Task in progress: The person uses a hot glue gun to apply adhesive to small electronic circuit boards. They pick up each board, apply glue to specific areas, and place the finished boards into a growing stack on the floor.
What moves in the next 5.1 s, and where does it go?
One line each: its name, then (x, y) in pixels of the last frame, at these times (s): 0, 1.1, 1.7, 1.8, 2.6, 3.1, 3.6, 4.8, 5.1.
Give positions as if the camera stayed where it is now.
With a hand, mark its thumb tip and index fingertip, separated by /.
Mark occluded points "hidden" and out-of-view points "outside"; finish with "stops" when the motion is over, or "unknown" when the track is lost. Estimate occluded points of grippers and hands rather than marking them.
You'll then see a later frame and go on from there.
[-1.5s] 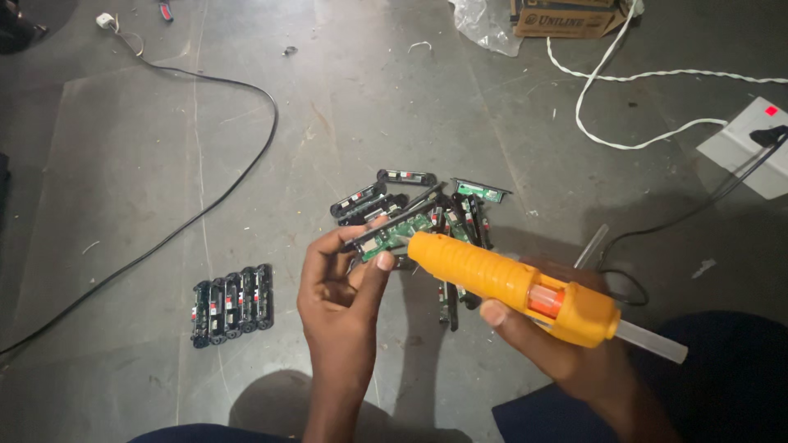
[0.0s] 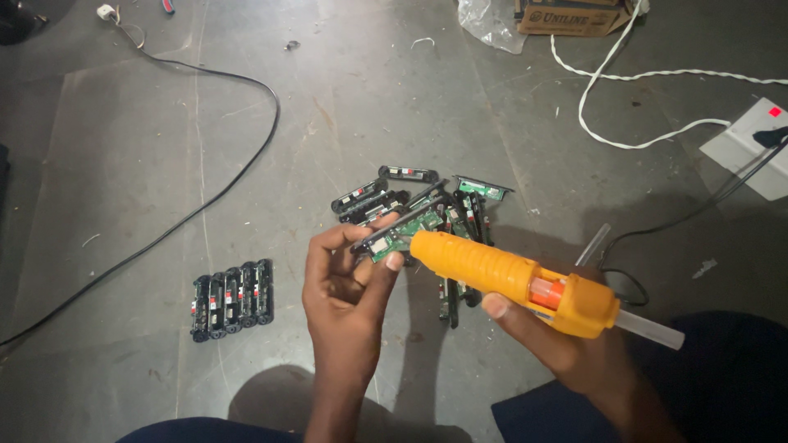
yellow hot glue gun: (522, 282) (523, 280) (627, 228) (591, 241) (504, 284) (506, 282) (504, 283) (505, 283) (502, 295)
left hand: (394, 257)/(366, 230) (396, 256)/(370, 230) (381, 249)/(353, 228) (383, 254)/(358, 233) (390, 259)/(366, 236) (392, 261)/(372, 235) (396, 263)/(375, 236) (390, 259)/(366, 234) (377, 253)/(350, 232)
right hand: (495, 313)/(499, 283) (496, 318)/(510, 286) (661, 238)/(585, 232) (623, 236)/(561, 241) (479, 311)/(488, 299) (481, 310)/(491, 289) (477, 311)/(491, 290) (479, 313)/(492, 292) (495, 328)/(513, 309)

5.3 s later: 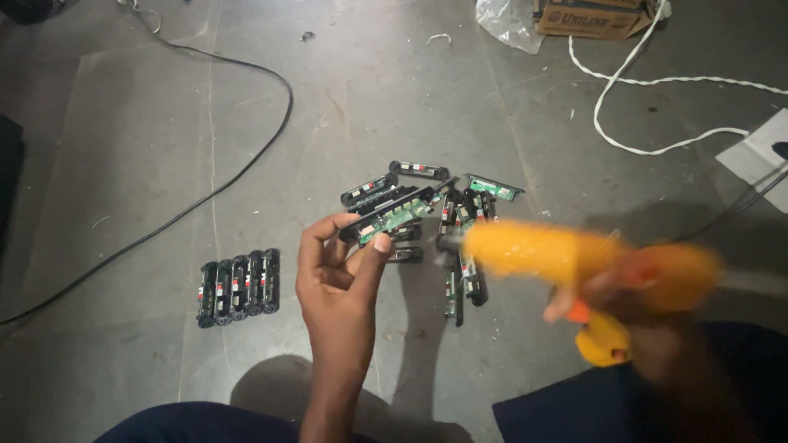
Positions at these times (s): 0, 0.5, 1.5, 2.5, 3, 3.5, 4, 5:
yellow hot glue gun: (593, 263) (612, 240) (537, 281) (532, 278) (539, 273) (547, 269) (552, 264) (539, 273)
green circuit board with black faceplate: (388, 217) (392, 220) (405, 225) (412, 226) stops
left hand: (381, 239)/(356, 216) (386, 241)/(362, 217) (404, 251)/(363, 228) (411, 253)/(374, 229) (409, 253)/(369, 230) stops
right hand: (591, 300)/(574, 273) (645, 248)/(581, 258) (513, 306)/(519, 279) (504, 306)/(516, 279) (511, 318)/(523, 278) (514, 306)/(534, 276) (518, 301)/(537, 275) (509, 297)/(523, 278)

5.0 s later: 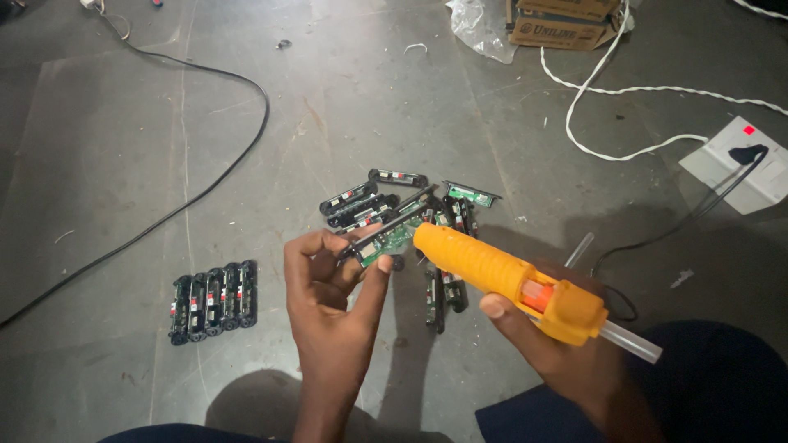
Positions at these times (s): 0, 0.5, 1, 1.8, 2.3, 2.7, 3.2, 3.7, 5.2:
yellow hot glue gun: (513, 281) (506, 287) (511, 286) (525, 273) (513, 282) (581, 250) (548, 270) (545, 267) (535, 275)
green circuit board with black faceplate: (387, 235) (388, 237) (387, 238) (381, 238) (370, 231) (362, 225) (362, 227) (371, 229) (365, 232)
left hand: (384, 261)/(342, 242) (385, 263)/(345, 243) (387, 262)/(347, 242) (381, 264)/(338, 244) (368, 259)/(327, 240) (355, 253)/(311, 233) (355, 256)/(315, 228) (363, 258)/(326, 230) (356, 255)/(317, 230)
right hand: (485, 305)/(499, 286) (477, 314)/(490, 295) (485, 318)/(500, 296) (495, 317)/(508, 280) (512, 321)/(517, 298) (634, 273)/(541, 267) (533, 290)/(520, 306) (527, 290)/(521, 296) (516, 302)/(520, 303)

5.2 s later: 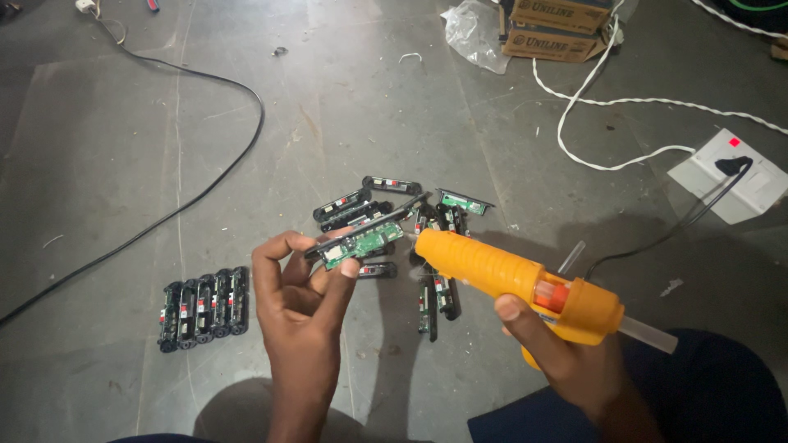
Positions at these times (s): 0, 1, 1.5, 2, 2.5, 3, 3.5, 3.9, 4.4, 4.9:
yellow hot glue gun: (524, 283) (524, 283) (516, 282) (555, 265) (578, 241) (544, 253) (547, 256) (555, 254) (554, 250) (543, 258)
green circuit board with black faceplate: (358, 240) (359, 240) (356, 238) (360, 239) (370, 245) (431, 277) (456, 303) (465, 311) (465, 311) (461, 326)
left hand: (349, 262)/(311, 238) (349, 264)/(311, 242) (347, 262)/(309, 237) (351, 262)/(313, 236) (359, 267)/(318, 237) (411, 298)/(386, 258) (404, 303)/(408, 282) (413, 312)/(420, 320) (399, 306)/(408, 323) (366, 277)/(379, 277)
right hand: (506, 310)/(511, 311) (499, 313)/(510, 309) (494, 329)/(486, 301) (622, 263)/(563, 259) (571, 255)/(545, 257) (499, 274)/(499, 263) (505, 282)/(501, 271) (513, 279)/(512, 271) (510, 276)/(511, 268) (502, 281)/(503, 270)

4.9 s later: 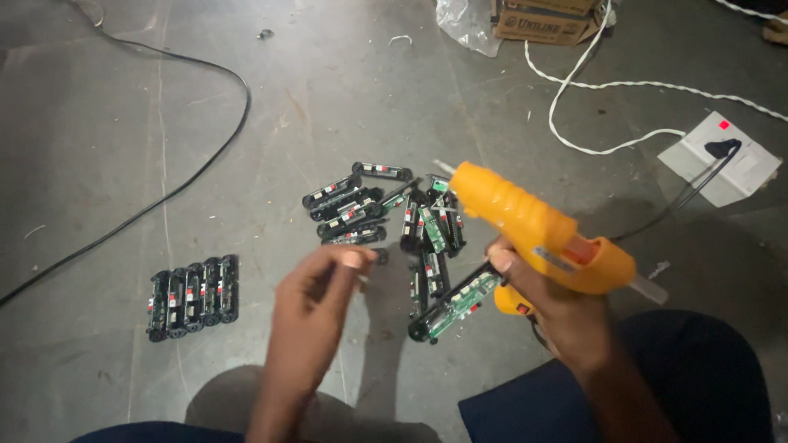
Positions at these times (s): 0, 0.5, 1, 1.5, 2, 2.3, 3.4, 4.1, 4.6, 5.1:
yellow hot glue gun: (539, 234) (526, 225) (475, 243) (455, 260) (448, 272) (485, 257) (470, 287) (467, 286) (461, 289) (471, 285)
green circuit board with black faceplate: (456, 304) (452, 265) (408, 254) (368, 255) (370, 259) (346, 274) (359, 236) stops
left hand: (359, 255)/(372, 256) (435, 297)/(419, 256) (375, 252)/(360, 223) (326, 235)/(321, 220) (325, 238)/(323, 239) (318, 237)/(324, 226) (348, 247)/(335, 217) stops
right hand: (497, 258)/(498, 247) (499, 242)/(508, 221) (449, 266)/(450, 239) (418, 292)/(422, 276) (410, 304)/(419, 285) (461, 278)/(450, 273) (443, 312)/(449, 298) (438, 313)/(455, 300) (435, 314)/(457, 291) (442, 311)/(456, 295)

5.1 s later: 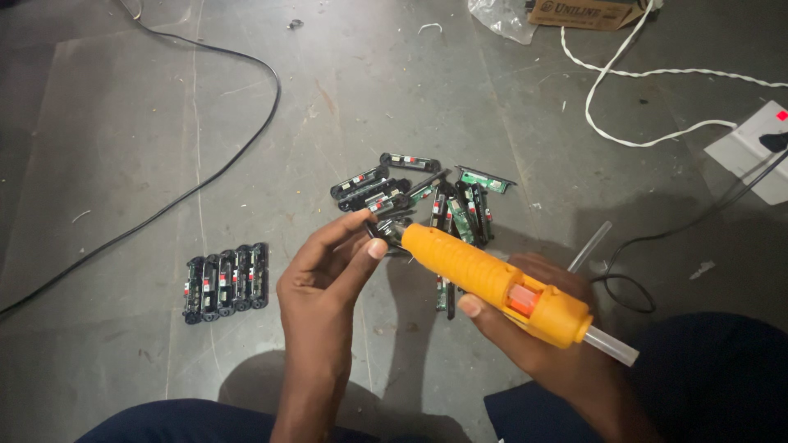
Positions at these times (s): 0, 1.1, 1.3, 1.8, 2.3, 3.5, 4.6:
yellow hot glue gun: (499, 284) (497, 285) (499, 282) (496, 282) (493, 282) (502, 279) (521, 289)
green circuit board with black faceplate: (387, 231) (384, 231) (384, 230) (384, 227) (388, 227) (383, 226) (370, 227)
left hand: (379, 247)/(365, 215) (377, 247)/(362, 214) (377, 246)/(362, 213) (372, 245)/(357, 211) (374, 244)/(360, 212) (371, 243)/(357, 211) (337, 237)/(330, 214)
right hand: (468, 310)/(483, 294) (465, 310)/(482, 296) (466, 306)/(482, 290) (466, 307)/(482, 294) (462, 307)/(471, 290) (470, 303)/(482, 288) (498, 320)/(500, 295)

